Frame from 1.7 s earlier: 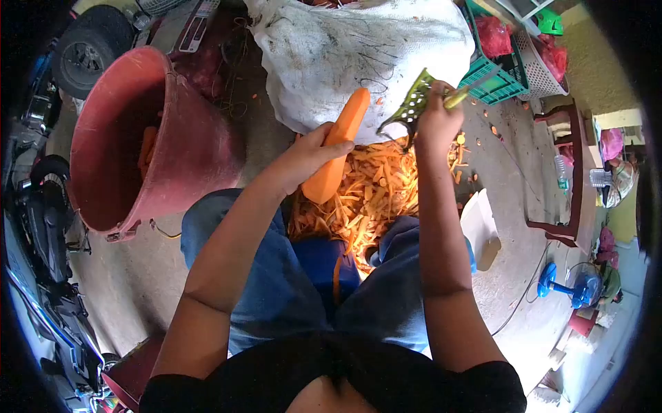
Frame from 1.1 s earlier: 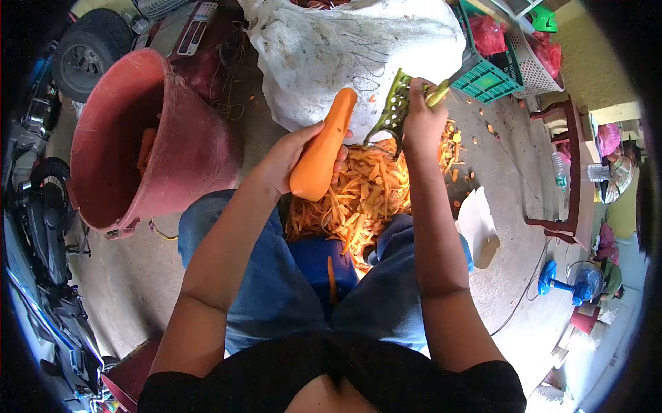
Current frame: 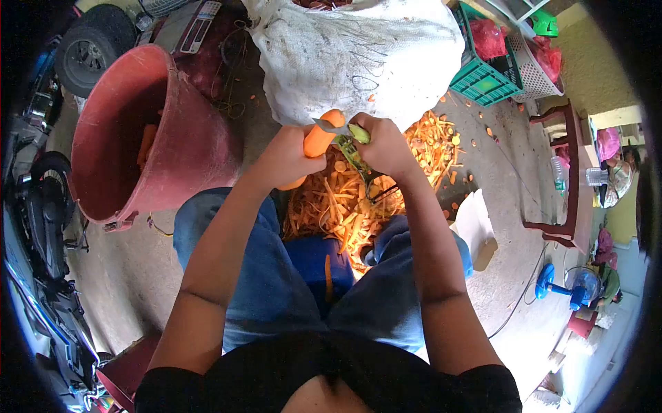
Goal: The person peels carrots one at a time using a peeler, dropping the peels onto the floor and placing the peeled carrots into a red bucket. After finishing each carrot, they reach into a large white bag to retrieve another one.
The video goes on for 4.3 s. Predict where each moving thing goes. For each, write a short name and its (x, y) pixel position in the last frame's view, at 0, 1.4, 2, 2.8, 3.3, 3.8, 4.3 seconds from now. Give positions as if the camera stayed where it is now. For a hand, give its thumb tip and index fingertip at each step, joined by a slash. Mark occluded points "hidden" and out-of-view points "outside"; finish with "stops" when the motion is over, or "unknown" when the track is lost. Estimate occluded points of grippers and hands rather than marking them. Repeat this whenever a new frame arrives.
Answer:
large orange carrot: (317, 140) (333, 153) (329, 129) (332, 176) (324, 122) (336, 140) (317, 162)
green perforated peeler: (357, 161) (353, 179) (362, 166) (367, 166) (363, 170) (366, 176) (366, 175)
small green-handled knife: (346, 130) (371, 105) (353, 130) (361, 133) (354, 134) (360, 146) (365, 146)
left hand: (325, 159)/(322, 146) (333, 178)/(338, 145) (327, 150)/(323, 124) (336, 199)/(350, 161) (326, 142)/(324, 114) (336, 162)/(338, 136) (322, 175)/(319, 140)
right hand: (360, 137)/(358, 130) (348, 123)/(343, 125) (361, 141)/(364, 134) (364, 141)/(371, 143) (366, 152)/(366, 139) (369, 158)/(369, 149) (371, 157)/(372, 159)

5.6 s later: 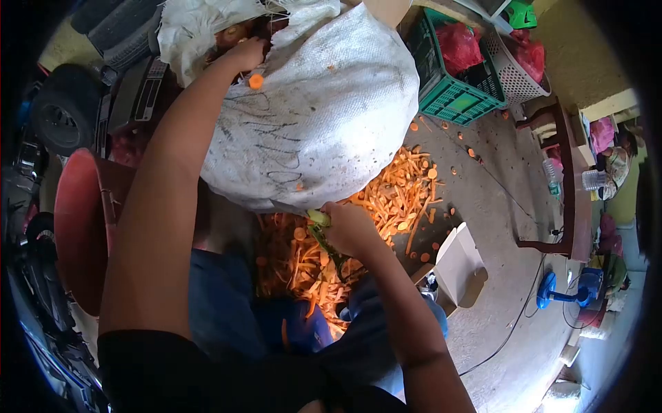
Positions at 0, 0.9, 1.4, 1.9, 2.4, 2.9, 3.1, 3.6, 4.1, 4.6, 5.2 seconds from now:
large orange carrot: hidden hidden hidden (255, 25) (203, 92) (243, 224) (265, 237) (294, 260) (294, 286) (294, 265) (290, 281)
green perforated peeler: (327, 244) (325, 241) (327, 228) (326, 231) (313, 245) (344, 212) (349, 209) (289, 244) (411, 187) (286, 249) (401, 195)
small green-handled knife: (309, 214) (308, 213) (311, 200) (309, 201) (295, 207) (390, 168) (406, 172) (340, 199) (458, 191) (331, 211) (451, 188)
left hand: (262, 54)/(265, 45) (243, 44)/(235, 40) (284, 23)/(275, 19) (248, 12)/(254, 18) (189, 114)/(202, 103) (212, 225)/(263, 221) (246, 218)/(288, 234) (280, 221)/(310, 222) (282, 264)/(311, 281) (279, 226)/(303, 236) (281, 259)/(311, 279)
right hand: (329, 227)/(328, 214) (326, 227)/(325, 215) (329, 214)/(330, 204) (325, 214)/(327, 203) (306, 220)/(314, 214) (358, 176)/(350, 174) (373, 172)/(360, 172) (305, 206)/(308, 206) (439, 176)/(426, 182) (308, 215)/(312, 218) (426, 178)/(414, 192)

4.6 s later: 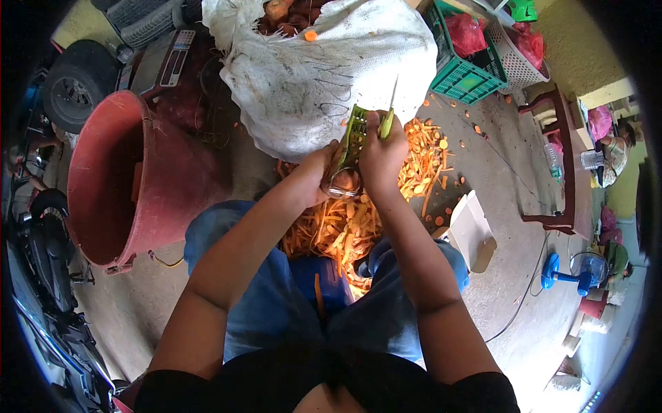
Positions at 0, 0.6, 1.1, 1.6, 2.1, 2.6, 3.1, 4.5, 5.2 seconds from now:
large orange carrot: (344, 179) (351, 178) (351, 188) (340, 178) (349, 177) (364, 208) (349, 187) (339, 179) (346, 168)
green perforated peeler: (349, 148) (431, 126) (365, 139) (355, 146) (429, 125) (436, 125) (354, 153) (357, 147) (410, 124)
small green-handled knife: (390, 113) (469, 119) (401, 121) (400, 118) (472, 121) (471, 124) (390, 118) (402, 125) (458, 115)
left hand: (334, 141)/(355, 150) (346, 154)/(369, 177) (347, 152)/(361, 165) (346, 143)/(362, 157) (352, 154)/(365, 171) (364, 176)/(374, 199) (344, 150)/(358, 160) (340, 140)/(361, 151) (348, 143)/(363, 154)
right hand: (373, 114)/(372, 122) (450, 111)/(441, 124) (388, 118)/(386, 122) (378, 116)/(373, 125) (450, 107)/(438, 116) (458, 116)/(448, 123) (378, 122)/(375, 126) (377, 115)/(372, 123) (433, 105)/(423, 111)

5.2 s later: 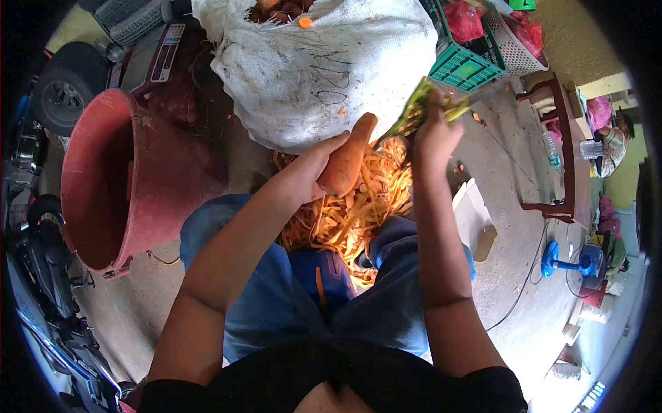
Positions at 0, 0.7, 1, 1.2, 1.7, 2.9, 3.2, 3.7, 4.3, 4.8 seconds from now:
large orange carrot: (346, 158) (358, 176) (344, 153) (343, 154) (335, 146) (337, 171) (346, 182) (337, 153) (350, 182) (346, 155)
green perforated peeler: (413, 112) (452, 114) (407, 108) (399, 112) (378, 121) (343, 133) (381, 115) (400, 110) (384, 116) (404, 108)
small green-handled knife: (463, 103) (497, 110) (455, 99) (448, 96) (436, 98) (386, 104) (415, 99) (447, 91) (420, 101) (451, 91)
left hand: (347, 132)/(364, 143) (362, 153)/(374, 164) (350, 132)/(357, 142) (353, 131)/(360, 140) (333, 116)/(352, 122) (333, 130)/(353, 134) (348, 148)/(360, 163) (330, 124)/(350, 141) (356, 151)/(369, 168) (362, 161)/(355, 150)
right hand: (437, 92)/(426, 98) (477, 102)/(468, 105) (432, 86)/(424, 89) (426, 87)/(419, 92) (403, 91)/(393, 96) (358, 100)/(357, 106) (400, 93)/(398, 104) (419, 86)/(411, 95) (402, 98)/(399, 108) (429, 86)/(421, 97)

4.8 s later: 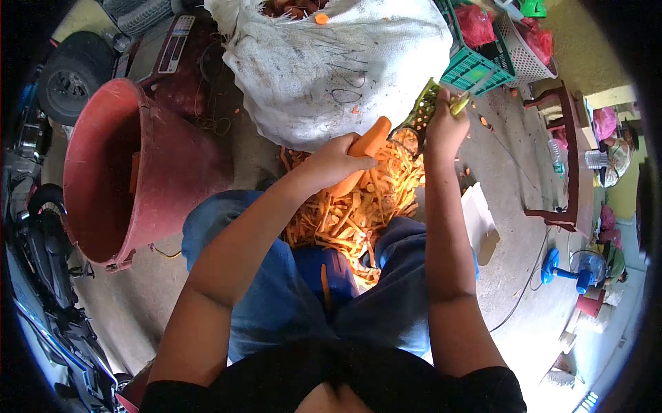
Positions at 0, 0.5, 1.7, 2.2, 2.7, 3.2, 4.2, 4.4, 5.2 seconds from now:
large orange carrot: (360, 155) (344, 142) (360, 148) (350, 136) (349, 137) (349, 138) (343, 124) (355, 137) (336, 120)
green perforated peeler: (420, 112) (399, 131) (354, 208) (339, 189) (338, 191) (335, 194) (368, 172) (375, 172) (364, 173)
small green-handled knife: (467, 97) (431, 102) (334, 117) hidden hidden hidden (367, 126) (381, 130) (364, 128)
left hand: (377, 162)/(369, 151) (360, 155)/(356, 146) (378, 163)/(374, 149) (355, 134)/(343, 100) (356, 132)/(343, 99) (364, 134)/(347, 102) (350, 139)/(338, 124) (359, 147)/(345, 133) (343, 134)/(327, 121)
right hand: (445, 91)/(436, 101) (414, 100)/(411, 105) (332, 166)/(327, 139) (328, 142)/(322, 118) (322, 136)/(319, 111) (322, 152)/(319, 124) (358, 139)/(366, 142) (368, 141)/(375, 143) (357, 140)/(366, 147)

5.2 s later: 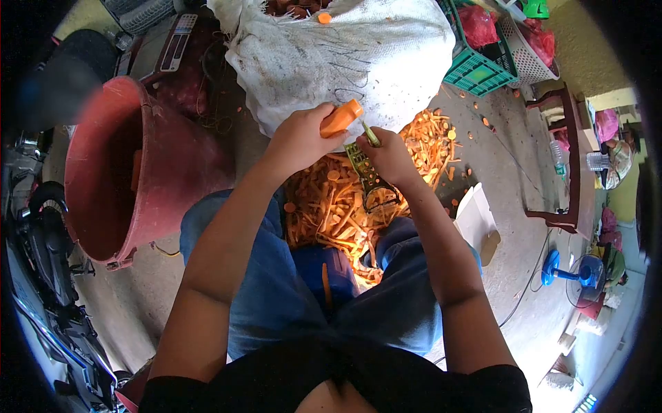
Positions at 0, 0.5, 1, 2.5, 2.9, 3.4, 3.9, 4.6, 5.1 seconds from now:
large orange carrot: (338, 120) (375, 186) (365, 125) (350, 120) (353, 132) (362, 150) (338, 112) (353, 131) (343, 165)
green perforated peeler: (366, 172) (358, 173) (350, 173) (373, 170) (378, 176) (387, 175) (380, 163) (382, 174) (375, 184)
small green-handled knife: (366, 128) (368, 137) (366, 94) (372, 123) (380, 138) (385, 113) (379, 120) (379, 134) (361, 136)
left hand: (345, 134)/(330, 120) (377, 215)/(393, 184) (365, 133)/(364, 107) (353, 143)/(344, 115) (352, 158)/(354, 129) (362, 176)/(372, 142) (344, 141)/(341, 110) (355, 163)/(355, 139) (350, 200)/(356, 154)
right hand: (359, 140)/(368, 147) (361, 153)/(363, 157) (344, 127)/(336, 118) (369, 135)/(374, 133) (372, 144)/(373, 138) (376, 124)/(379, 129) (374, 130)/(379, 129) (380, 144)/(381, 138) (369, 150)/(372, 152)

